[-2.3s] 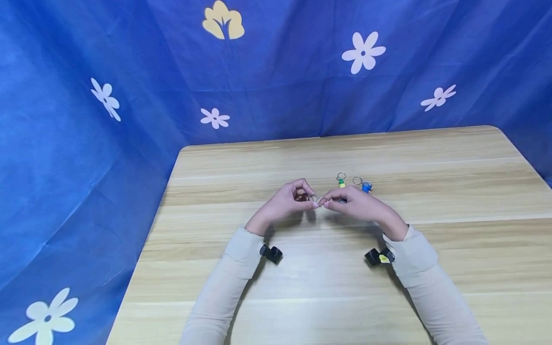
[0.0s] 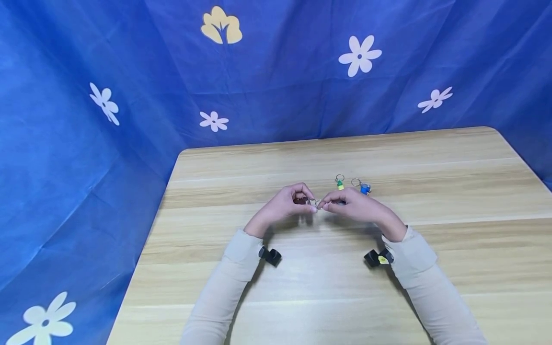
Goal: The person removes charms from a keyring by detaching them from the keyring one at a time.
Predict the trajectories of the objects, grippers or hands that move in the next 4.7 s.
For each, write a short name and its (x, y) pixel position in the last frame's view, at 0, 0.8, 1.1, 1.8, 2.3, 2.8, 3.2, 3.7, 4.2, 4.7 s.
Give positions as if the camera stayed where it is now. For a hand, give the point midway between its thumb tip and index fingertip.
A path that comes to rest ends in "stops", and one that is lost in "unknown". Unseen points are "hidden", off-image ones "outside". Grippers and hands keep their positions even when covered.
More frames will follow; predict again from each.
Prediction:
gray figure charm with ring: (319, 204) (320, 206) (320, 206) (322, 206) (320, 208) (320, 208) (320, 208) (320, 206) (332, 207) (333, 208)

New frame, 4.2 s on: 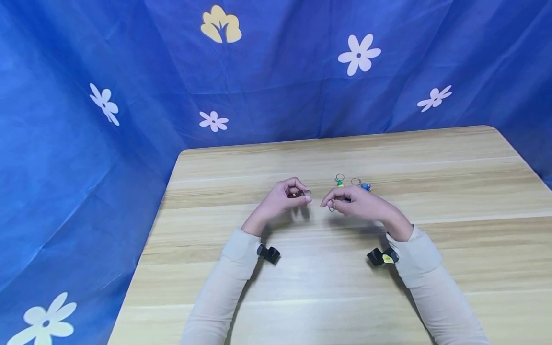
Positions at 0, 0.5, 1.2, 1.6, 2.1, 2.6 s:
left hand: (294, 198) (298, 198) (302, 199) (297, 197) (295, 192) (289, 185)
right hand: (312, 206) (314, 203) (316, 201) (315, 195) (313, 184) (309, 178)

